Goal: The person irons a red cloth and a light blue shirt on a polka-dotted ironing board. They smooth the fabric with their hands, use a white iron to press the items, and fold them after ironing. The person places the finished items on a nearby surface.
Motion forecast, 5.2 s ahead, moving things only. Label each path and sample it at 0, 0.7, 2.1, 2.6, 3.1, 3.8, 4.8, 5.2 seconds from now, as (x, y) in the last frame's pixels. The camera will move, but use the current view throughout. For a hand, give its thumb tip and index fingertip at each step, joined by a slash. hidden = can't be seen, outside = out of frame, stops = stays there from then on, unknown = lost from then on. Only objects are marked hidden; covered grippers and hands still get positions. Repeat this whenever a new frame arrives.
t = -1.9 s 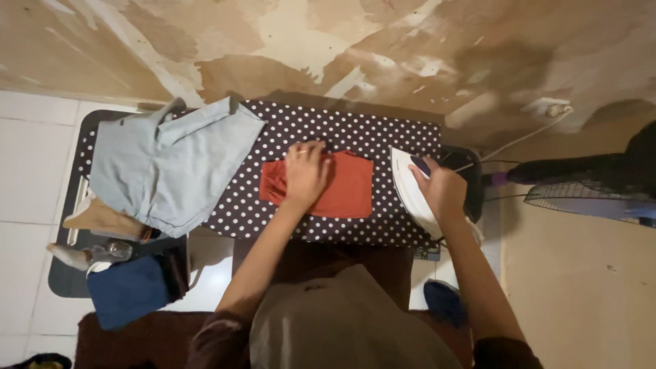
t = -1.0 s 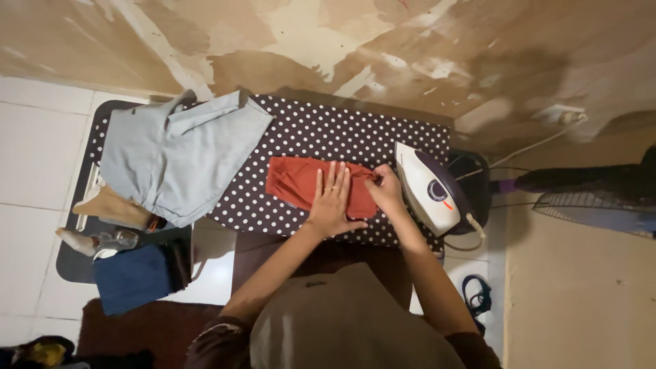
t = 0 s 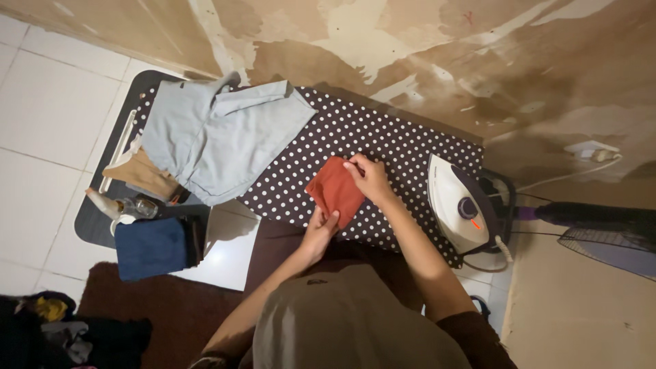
red cloth: (336, 192) (338, 194) (354, 186) (258, 181) (172, 248) (170, 238) (149, 259) (145, 258)
light blue shorts: (220, 136) (220, 136) (220, 136) (220, 136) (220, 136) (220, 136) (211, 142) (201, 143)
left hand: (338, 213)/(336, 200) (342, 228)/(330, 192) (348, 193)/(324, 172) (231, 190)/(252, 174) (151, 262)/(157, 245) (178, 252)/(162, 248) (151, 262)/(102, 290) (202, 205)/(155, 179)
right hand: (346, 165)/(350, 166) (353, 168)/(367, 178) (365, 172)/(375, 173) (237, 171)/(245, 156) (146, 225)/(171, 223) (173, 203)/(184, 202) (211, 216)/(192, 171) (207, 188)/(198, 180)

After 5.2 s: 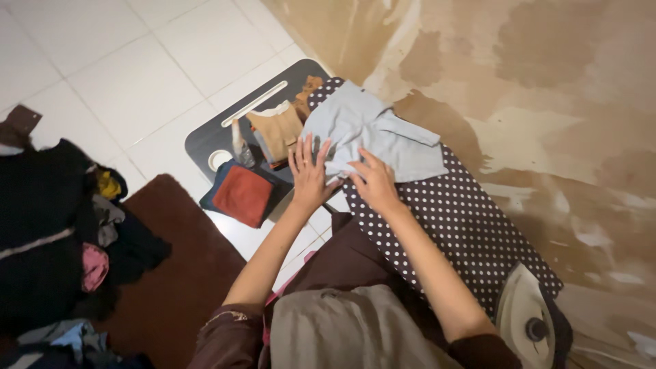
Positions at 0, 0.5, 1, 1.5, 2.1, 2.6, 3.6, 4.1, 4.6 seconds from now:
light blue shorts: (369, 138) (480, 168) (555, 242) (441, 217) (430, 204) (433, 204) (426, 210) (429, 209) (436, 206)
left hand: (334, 183)/(326, 143) (455, 130)/(467, 115) (539, 197)/(563, 192) (412, 184)/(403, 169) (407, 177)/(399, 143) (419, 209)/(430, 194) (437, 285)/(440, 283) (437, 236)/(449, 206) (427, 244)/(442, 213)
right hand: (351, 173)/(350, 163) (536, 175)/(527, 174) (566, 281)/(575, 273) (471, 263)/(468, 254) (472, 251)/(477, 258) (481, 256)/(474, 268) (480, 256)/(466, 265) (468, 265)/(479, 261) (531, 278)/(541, 274)

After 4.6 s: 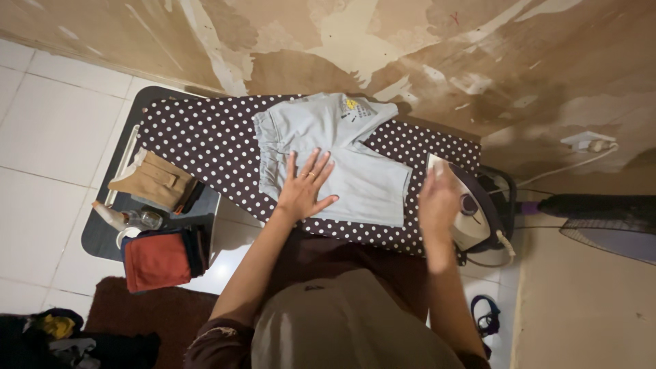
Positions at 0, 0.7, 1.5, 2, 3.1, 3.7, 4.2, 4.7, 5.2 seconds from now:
white and purple iron: (464, 204) (436, 168) (378, 192) (390, 187) (388, 198) (335, 170) (336, 168) (367, 207) (363, 181)
left hand: (337, 198)/(332, 162) (282, 163)/(270, 161) (269, 153)/(256, 155) (274, 150)/(267, 143) (279, 154)/(271, 153) stops
right hand: (431, 171)/(438, 161) (424, 158)/(441, 144) (361, 203)/(374, 188) (376, 174)/(392, 164) (373, 196)/(388, 186) (314, 167)/(330, 153) (314, 164)/(330, 150) (348, 208)/(363, 195) (345, 181)/(362, 167)

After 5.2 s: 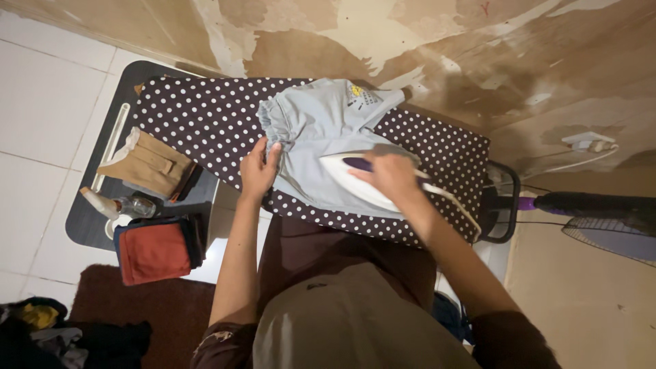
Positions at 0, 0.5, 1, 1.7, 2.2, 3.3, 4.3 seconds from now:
light blue shorts: (330, 144) (328, 144) (324, 142) (331, 145) (331, 146) (335, 141) (319, 181)
white and purple iron: (369, 176) (381, 199) (361, 173) (449, 199) (510, 209) (516, 213) (516, 213)
left hand: (279, 145)/(271, 139) (275, 144)/(271, 140) (275, 145)/(266, 139) (278, 149)/(252, 128) (352, 203)/(358, 185) (357, 184)/(361, 169) (253, 187)/(244, 153)
right hand: (350, 175)/(367, 161) (364, 198)/(381, 185) (337, 167)/(353, 154) (436, 179)/(455, 173) (507, 182)/(523, 186) (496, 171)/(524, 164) (421, 173)/(427, 166)

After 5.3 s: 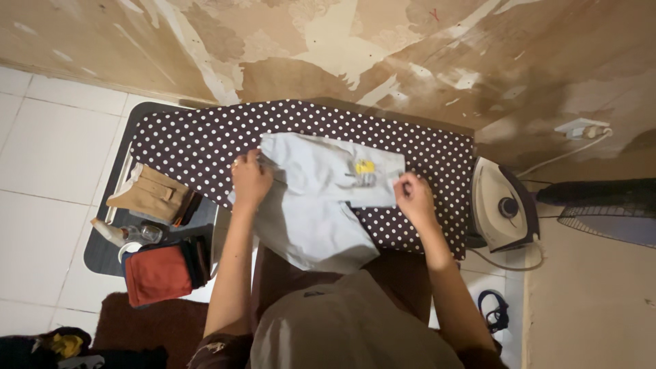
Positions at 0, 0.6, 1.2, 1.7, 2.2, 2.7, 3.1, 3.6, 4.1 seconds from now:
light blue shorts: (316, 200) (319, 199) (325, 200) (325, 200) (325, 194) (326, 192) (324, 197) (333, 195) (330, 196)
left hand: (263, 165)/(254, 149) (286, 133)/(271, 137) (297, 141)/(290, 149) (298, 144)/(297, 147) (296, 140)/(281, 146) (298, 134)/(278, 113) (340, 140)/(330, 133) (348, 158)/(346, 145) (356, 184)/(364, 161)
right hand: (392, 184)/(390, 185) (394, 205)/(392, 203) (399, 174)/(389, 190) (418, 155)/(399, 169) (408, 160)/(411, 151) (406, 159)/(404, 156) (402, 182)/(393, 185) (410, 183)/(400, 186) (421, 167)/(404, 168)

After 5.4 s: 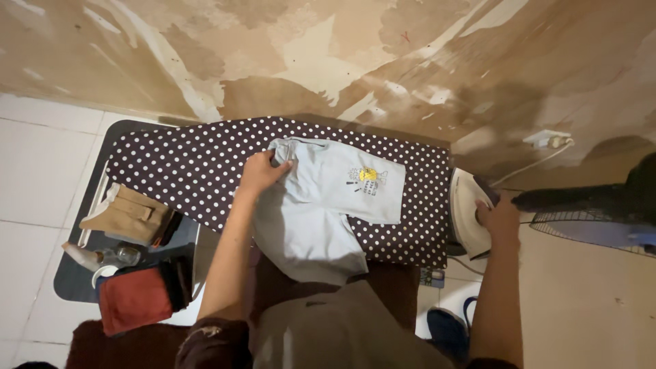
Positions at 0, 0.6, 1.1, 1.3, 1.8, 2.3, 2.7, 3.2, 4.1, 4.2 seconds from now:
white and purple iron: (476, 211) (476, 213) (417, 194) (367, 201) (336, 188) (369, 196) (335, 181) (397, 189) (337, 194) (351, 199)
left hand: (290, 165)/(275, 163) (299, 148)/(306, 155) (302, 168)/(304, 166) (299, 161)/(296, 159) (285, 150)/(275, 163) (278, 150)/(275, 170) (276, 152)/(275, 160) (277, 151)/(277, 160) (273, 146)/(272, 160) (272, 146)/(270, 164)
right hand: (476, 201)/(497, 190) (482, 207)/(493, 201) (412, 185)/(426, 177) (357, 197)/(370, 183) (322, 179)/(337, 166) (362, 194)/(379, 180) (324, 179)/(342, 162) (391, 185)/(406, 174) (327, 196)/(341, 180) (343, 203)/(358, 186)

